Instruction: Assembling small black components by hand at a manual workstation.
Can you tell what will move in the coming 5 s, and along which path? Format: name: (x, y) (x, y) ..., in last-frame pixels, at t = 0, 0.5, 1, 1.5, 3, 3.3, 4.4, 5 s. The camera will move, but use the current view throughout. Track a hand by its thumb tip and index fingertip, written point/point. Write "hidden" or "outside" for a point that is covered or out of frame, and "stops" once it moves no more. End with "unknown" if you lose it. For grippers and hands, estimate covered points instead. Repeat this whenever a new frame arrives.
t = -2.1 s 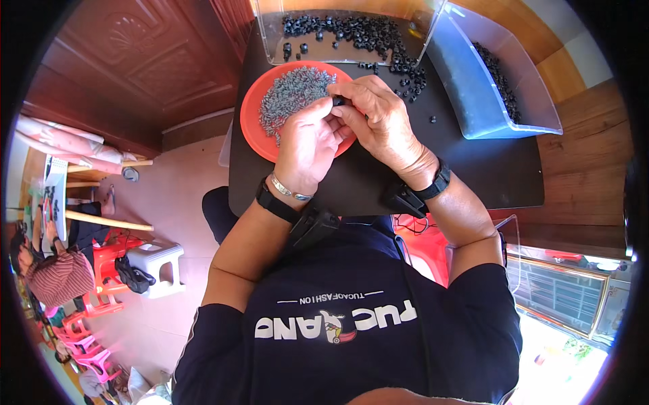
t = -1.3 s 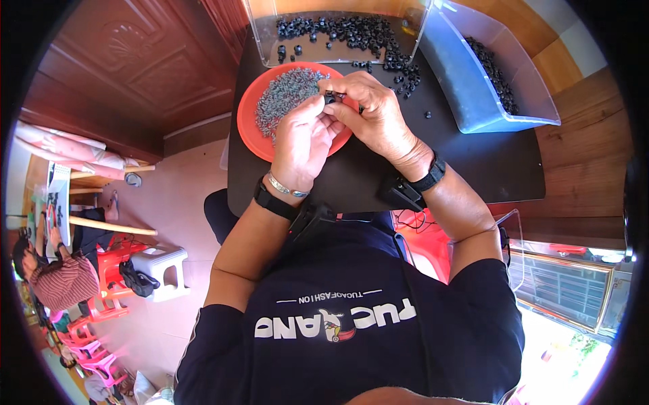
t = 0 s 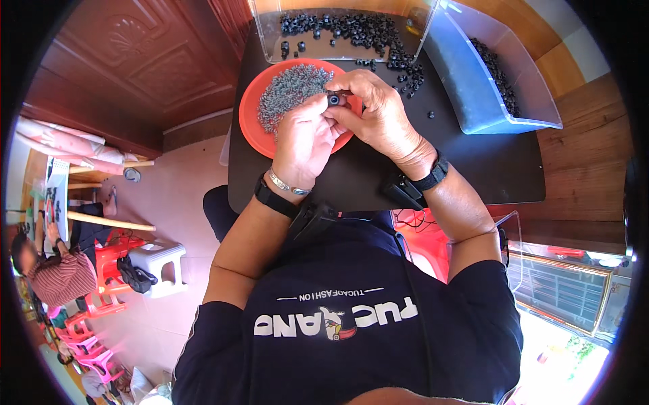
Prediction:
right hand: (335, 111)/(335, 88) (334, 112)/(337, 94) (336, 110)/(339, 96) (424, 56)/(431, 41) (391, 62)/(385, 56) (405, 61)/(403, 56) (343, 111)/(332, 85) (339, 111)/(334, 89)

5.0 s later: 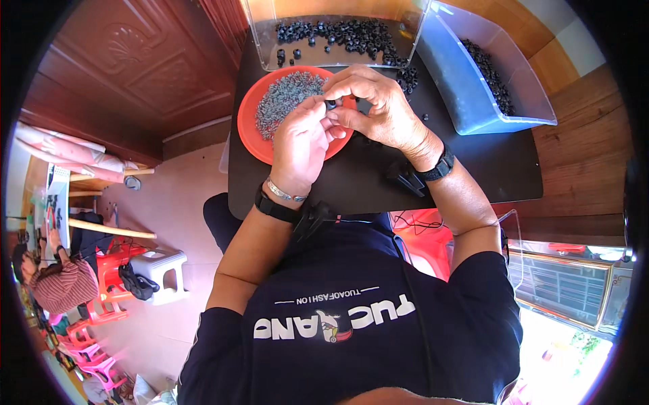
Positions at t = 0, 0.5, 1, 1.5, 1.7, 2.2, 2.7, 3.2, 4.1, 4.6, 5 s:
small black plastic cap: (331, 104) (330, 104) (329, 105) (328, 102) (328, 102) (282, 91) (279, 93) (289, 94) (325, 100) (317, 97) (311, 94)
left hand: (314, 102)/(330, 97) (317, 102)/(332, 97) (315, 102)/(331, 96) (310, 101)/(329, 93) (312, 101)/(330, 92) (271, 93)/(286, 92) (270, 94)/(284, 93) (278, 95)/(291, 95) (312, 103)/(326, 104) (324, 101)/(334, 102) (302, 97)/(311, 95)
right hand: (334, 116)/(329, 95) (334, 116)/(328, 94) (334, 115)/(327, 96) (333, 116)/(326, 92) (334, 119)/(326, 94) (343, 94)/(338, 85) (330, 126)/(328, 121) (325, 99)/(322, 97) (335, 90)/(325, 90) (338, 95)/(330, 90) (368, 58)/(363, 56)

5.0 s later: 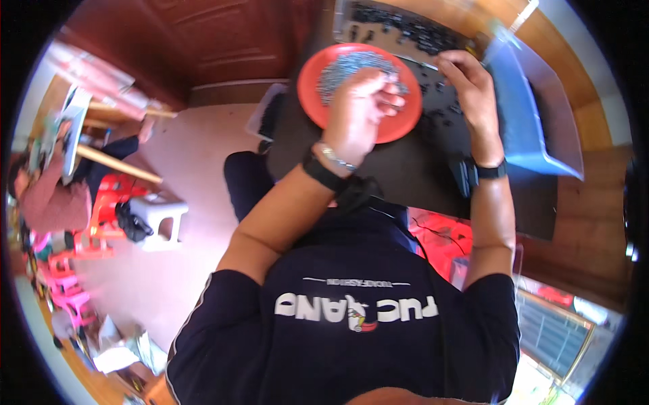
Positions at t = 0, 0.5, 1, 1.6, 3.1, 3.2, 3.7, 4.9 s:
small black plastic cap: (386, 77) (381, 76) (381, 76) (381, 76) (401, 91) stops
left hand: (377, 76)/(386, 78) (370, 74)/(379, 77) (371, 75)/(381, 79) (370, 74)/(381, 78) (388, 87)/(399, 94) stops
right hand: (442, 63)/(437, 60) (451, 79)/(452, 75) (437, 85)/(436, 82) (438, 80)/(437, 77) (418, 88)/(406, 81) (419, 87)/(406, 80) (418, 90)/(408, 78) (421, 86)/(409, 83)

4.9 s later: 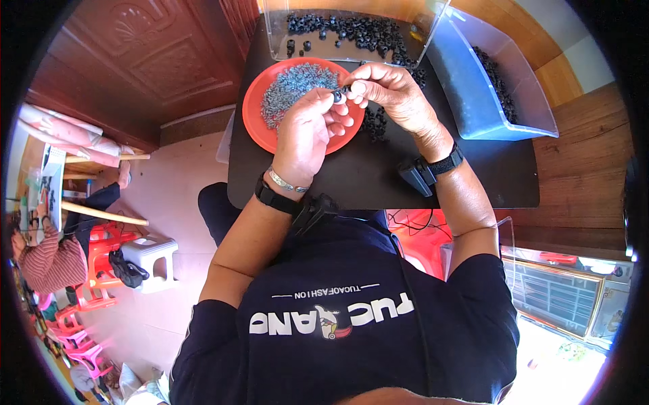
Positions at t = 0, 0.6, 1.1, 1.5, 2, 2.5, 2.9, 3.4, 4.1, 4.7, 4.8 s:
left hand: (323, 97)/(335, 99) (328, 97)/(334, 98) (331, 100)/(337, 103) (325, 97)/(330, 101) (321, 95)/(328, 99) (320, 94)/(326, 97) (321, 93)/(325, 94) (321, 91)/(341, 87) (323, 91)/(344, 86) (318, 92)/(347, 82) (319, 92)/(348, 82)
right hand: (356, 86)/(345, 86) (353, 89)/(344, 92) (349, 89)/(342, 97) (342, 85)/(337, 89) (338, 94)/(337, 88) (339, 101)/(334, 87) (337, 102)/(332, 81) (341, 107)/(332, 81) (338, 108)/(332, 82) (332, 106)/(331, 88) (332, 106)/(331, 88)

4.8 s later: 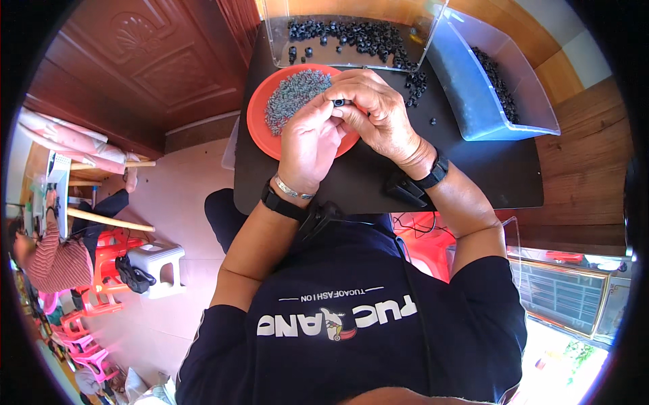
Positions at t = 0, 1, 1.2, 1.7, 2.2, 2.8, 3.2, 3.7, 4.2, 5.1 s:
small black plastic cap: hidden hidden hidden hidden hidden hidden (339, 94) (335, 100) (336, 101) (310, 88)
left hand: (322, 99)/(350, 88) (314, 97)/(329, 101) (312, 97)/(326, 100) (311, 96)/(324, 99) (314, 96)/(327, 99) (316, 95)/(329, 98) (321, 97)/(337, 98) (319, 98)/(335, 99) (320, 100)/(334, 99) (296, 90)/(314, 91)
right hand: (335, 112)/(334, 95) (493, 37)/(502, 23) (405, 48)/(402, 38) (392, 54)/(393, 53) (399, 60)/(399, 60) (389, 71)/(381, 64) (347, 102)/(334, 79) (342, 111)/(333, 92) (339, 113)/(333, 93) (339, 101)/(334, 82)

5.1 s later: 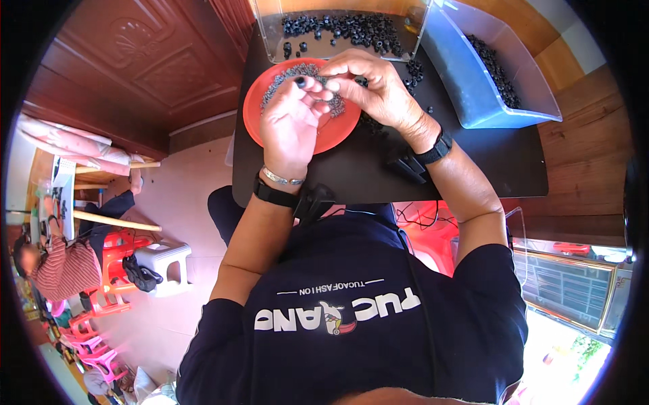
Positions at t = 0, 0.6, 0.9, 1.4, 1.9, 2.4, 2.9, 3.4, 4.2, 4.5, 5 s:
small black plastic cap: (300, 81) (287, 80) (270, 79) (270, 80) (322, 90) (318, 90) stops
tiny metal spring: hidden hidden hidden hidden (330, 74) (320, 95) hidden hidden hidden hidden hidden
left hand: (287, 84)/(305, 83) (273, 82)/(292, 83) (259, 82)/(278, 80) (258, 82)/(277, 80) (312, 91)/(324, 92) (312, 93)/(323, 97) (306, 92)/(318, 94) (297, 88)/(310, 94) (296, 85)/(315, 89) stops
right hand: (331, 92)/(324, 74) (336, 108)/(334, 104) (325, 121)/(320, 118) (322, 116)/(317, 110) (339, 73)/(330, 69) (337, 93)/(324, 88) (325, 99)/(322, 89) (397, 56)/(398, 54) (345, 82)/(335, 74) (339, 85)/(324, 74) (342, 77)/(332, 72)

